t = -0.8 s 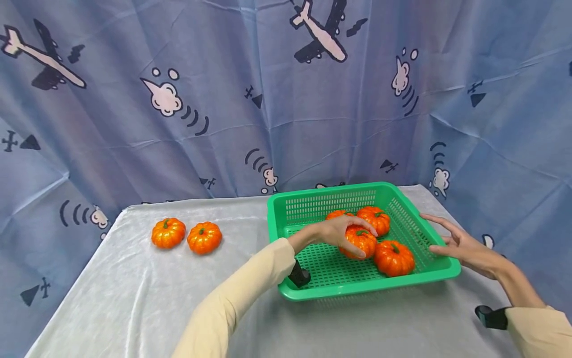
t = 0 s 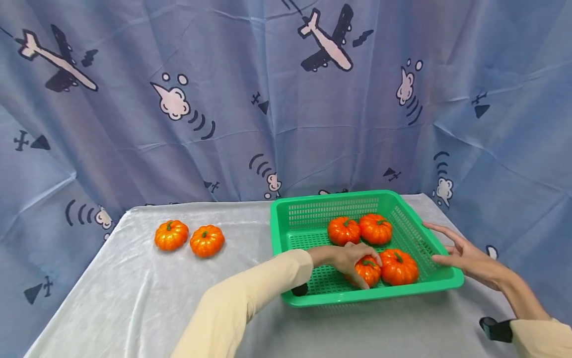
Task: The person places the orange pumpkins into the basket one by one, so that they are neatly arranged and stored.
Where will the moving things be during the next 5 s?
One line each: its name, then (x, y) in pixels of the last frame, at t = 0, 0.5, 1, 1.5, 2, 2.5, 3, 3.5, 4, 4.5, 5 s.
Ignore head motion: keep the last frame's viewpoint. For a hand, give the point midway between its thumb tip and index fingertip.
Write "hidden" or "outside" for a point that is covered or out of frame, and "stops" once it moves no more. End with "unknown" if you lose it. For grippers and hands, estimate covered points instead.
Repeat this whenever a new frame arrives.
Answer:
small orange pumpkin: (171, 235) (171, 235) (171, 235) (171, 235) (171, 235) (171, 235) (172, 232) (169, 213) (209, 202) (251, 198) (283, 196)
left hand: (383, 277) (382, 275) (350, 225) (234, 207) (178, 218) (189, 225) (193, 225) (193, 205) (232, 193) (275, 189) (306, 188)

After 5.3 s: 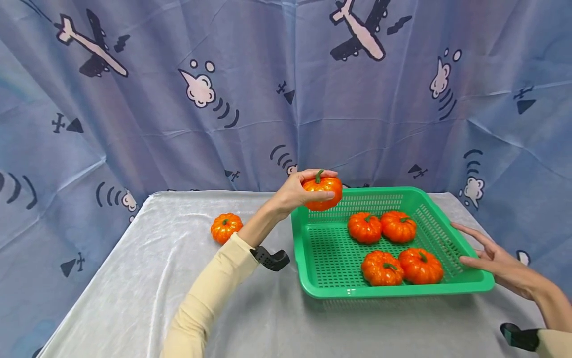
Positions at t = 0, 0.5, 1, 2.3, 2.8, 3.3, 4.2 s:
small orange pumpkin: (322, 192) (330, 180) (329, 183) (334, 225) stops
left hand: (344, 185) (352, 167) (348, 169) (343, 216) (338, 218) unknown

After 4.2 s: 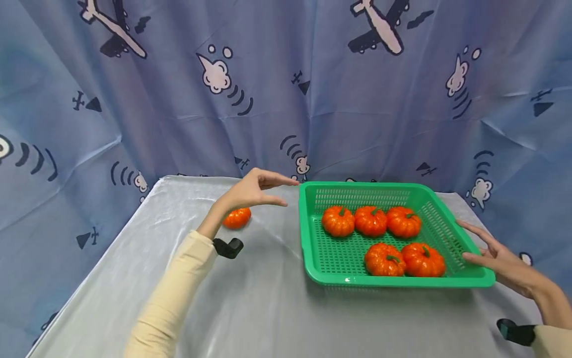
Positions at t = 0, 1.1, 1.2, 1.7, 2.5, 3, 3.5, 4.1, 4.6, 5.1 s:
small orange pumpkin: (235, 216) (235, 216) (235, 216) (237, 213) (235, 183) (218, 187) (206, 215) (259, 228) (310, 232) (337, 232)
left hand: (301, 195) (228, 207) (234, 206) (255, 209) (254, 182) (240, 185) (230, 213) (285, 227) (332, 231) (361, 233)

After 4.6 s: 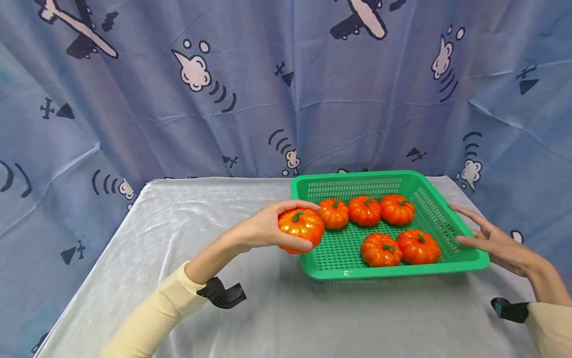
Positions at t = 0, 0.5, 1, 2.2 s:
small orange pumpkin: (300, 230) (328, 227) (341, 239) (335, 255)
left hand: (324, 227) (354, 226) (366, 240) (350, 258)

